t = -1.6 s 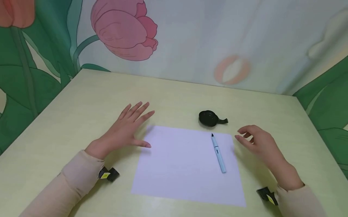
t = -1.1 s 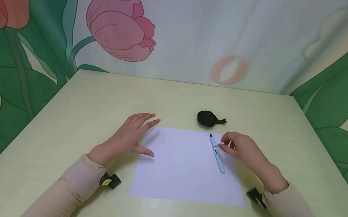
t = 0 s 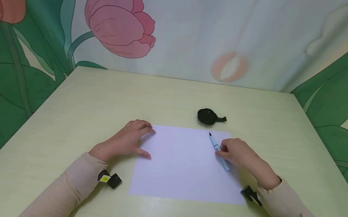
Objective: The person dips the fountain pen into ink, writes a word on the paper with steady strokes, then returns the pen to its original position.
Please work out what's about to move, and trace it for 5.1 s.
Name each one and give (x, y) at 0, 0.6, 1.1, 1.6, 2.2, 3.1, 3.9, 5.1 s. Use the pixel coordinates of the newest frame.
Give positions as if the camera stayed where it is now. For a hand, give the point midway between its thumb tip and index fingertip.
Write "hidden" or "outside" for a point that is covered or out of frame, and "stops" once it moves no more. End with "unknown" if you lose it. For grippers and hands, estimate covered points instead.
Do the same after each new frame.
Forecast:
light blue fountain pen: (219, 153) (225, 140) (225, 130) (230, 118) (230, 117) (225, 118) (228, 115) (229, 111)
right hand: (217, 151) (222, 141) (224, 132) (227, 118) (227, 114) (224, 114) (225, 112) (220, 108)

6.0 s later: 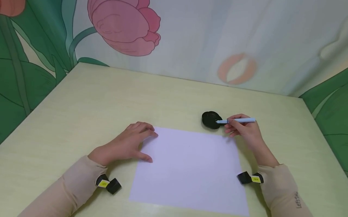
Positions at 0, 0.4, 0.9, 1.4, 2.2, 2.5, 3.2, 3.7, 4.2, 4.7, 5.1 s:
right hand: (224, 119) (222, 120) (222, 120) (222, 121) (224, 119) (224, 119) (225, 117) (225, 115) (227, 113) (225, 112) (217, 114)

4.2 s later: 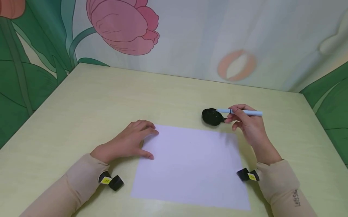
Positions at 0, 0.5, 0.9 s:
light blue fountain pen: (237, 112) (236, 111) (228, 114)
right hand: (227, 109) (224, 109) (216, 111)

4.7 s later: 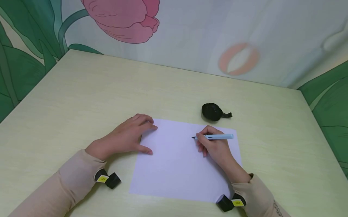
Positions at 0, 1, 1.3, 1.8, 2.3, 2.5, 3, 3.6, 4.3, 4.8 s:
light blue fountain pen: (213, 137) (216, 136) (218, 135) (219, 134) (221, 134) (221, 134) (222, 134) (222, 133) (218, 134) (216, 134)
right hand: (196, 134) (200, 134) (202, 133) (203, 133) (205, 132) (205, 132) (206, 131) (204, 130) (202, 129) (200, 131)

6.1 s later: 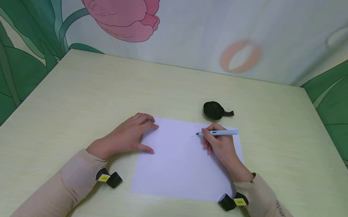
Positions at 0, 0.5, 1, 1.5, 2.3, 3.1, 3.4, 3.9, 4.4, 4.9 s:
light blue fountain pen: (217, 133) (217, 133) (217, 133) (217, 134) (217, 135) (214, 136) (212, 137) (211, 138) (211, 138) (216, 134)
right hand: (201, 131) (201, 131) (202, 132) (202, 133) (201, 134) (199, 137) (198, 138) (197, 139) (197, 139) (201, 133)

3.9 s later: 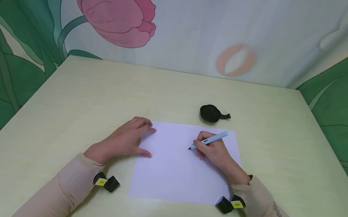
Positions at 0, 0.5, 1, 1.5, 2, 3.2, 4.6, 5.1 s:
light blue fountain pen: (208, 140) (208, 141) (213, 137) (214, 136) (213, 136) (217, 136) (221, 135) (221, 135)
right hand: (194, 142) (194, 141) (198, 136) (199, 134) (199, 135) (203, 135) (209, 137) (209, 137)

